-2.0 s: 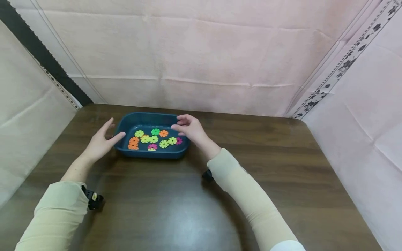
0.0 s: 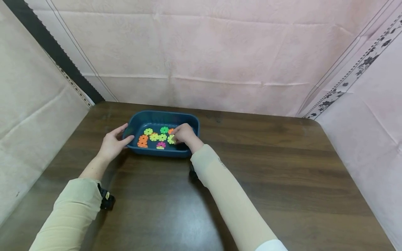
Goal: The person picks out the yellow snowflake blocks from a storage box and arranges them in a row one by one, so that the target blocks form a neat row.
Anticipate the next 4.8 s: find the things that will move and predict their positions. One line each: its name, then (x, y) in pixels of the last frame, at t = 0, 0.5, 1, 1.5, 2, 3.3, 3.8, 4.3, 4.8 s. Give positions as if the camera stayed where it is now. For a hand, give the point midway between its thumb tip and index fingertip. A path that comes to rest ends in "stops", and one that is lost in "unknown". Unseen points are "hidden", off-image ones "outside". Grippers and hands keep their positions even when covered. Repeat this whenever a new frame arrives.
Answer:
yellow snowflake block: (171, 139) (181, 127) (210, 127) (221, 141) stops
right hand: (169, 136) (181, 124) (210, 125) (220, 139) (220, 140) (173, 129) (174, 137) stops

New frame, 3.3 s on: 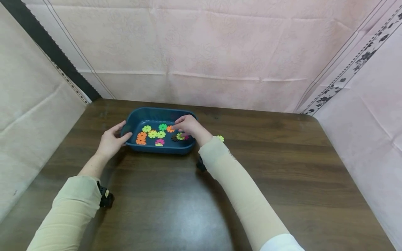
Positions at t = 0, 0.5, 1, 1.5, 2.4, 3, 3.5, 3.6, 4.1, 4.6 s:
yellow snowflake block: (180, 136) (180, 136) (178, 137) (176, 139) (185, 119) (220, 122) (230, 135) (229, 136) (229, 138) (229, 139)
right hand: (171, 126) (172, 134) (175, 133) (175, 134) (184, 115) (220, 119) (230, 132) (229, 133) (227, 137) (228, 133)

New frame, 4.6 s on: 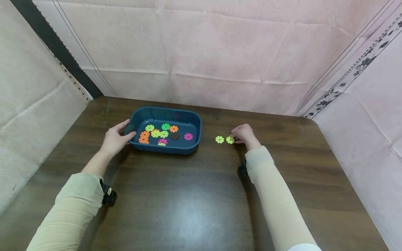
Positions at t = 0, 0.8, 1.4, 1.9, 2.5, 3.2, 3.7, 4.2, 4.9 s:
yellow snowflake block: (164, 135) (164, 135) (164, 135) (164, 135) (169, 136) (172, 137) (174, 130) (185, 119) (224, 118)
right hand: (229, 134) (190, 108) (168, 122) (165, 132) (170, 135) (172, 132) (173, 125) (185, 115) (225, 115)

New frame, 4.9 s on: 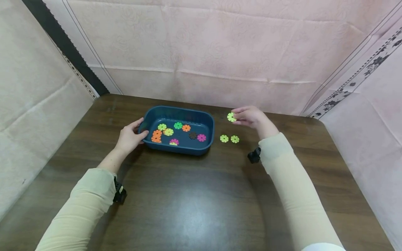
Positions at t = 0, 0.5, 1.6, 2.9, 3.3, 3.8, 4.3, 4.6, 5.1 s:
yellow snowflake block: (232, 117) (245, 129) (245, 139) hidden (244, 140) stops
right hand: (231, 114) (245, 126) (244, 137) (198, 107) (178, 116) (169, 125) (165, 130) (167, 134) (169, 132)

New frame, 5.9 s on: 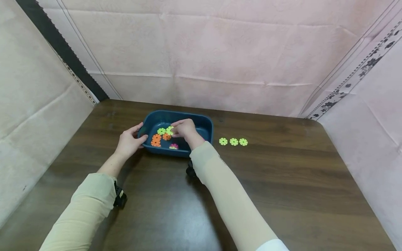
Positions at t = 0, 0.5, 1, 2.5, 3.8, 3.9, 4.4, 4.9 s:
yellow snowflake block: (170, 130) (173, 125) (181, 122) (250, 136) (254, 142) stops
right hand: (169, 128) (172, 122) (181, 119) (251, 133) (247, 127) (243, 123) (220, 111) (199, 109)

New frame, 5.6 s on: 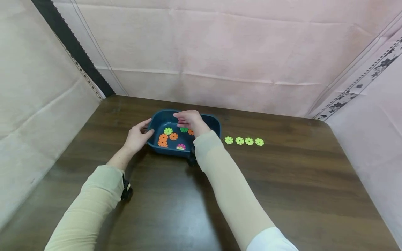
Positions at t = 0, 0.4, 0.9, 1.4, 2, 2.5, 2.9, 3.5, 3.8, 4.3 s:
yellow snowflake block: (168, 131) (168, 131) (168, 131) (168, 131) (166, 133) (167, 133) (167, 132) (171, 123) (178, 117) (196, 110)
right hand: (175, 114) (169, 118) (168, 123) (166, 129) (166, 130) (166, 130) (168, 129) (171, 120) (177, 114) (196, 108)

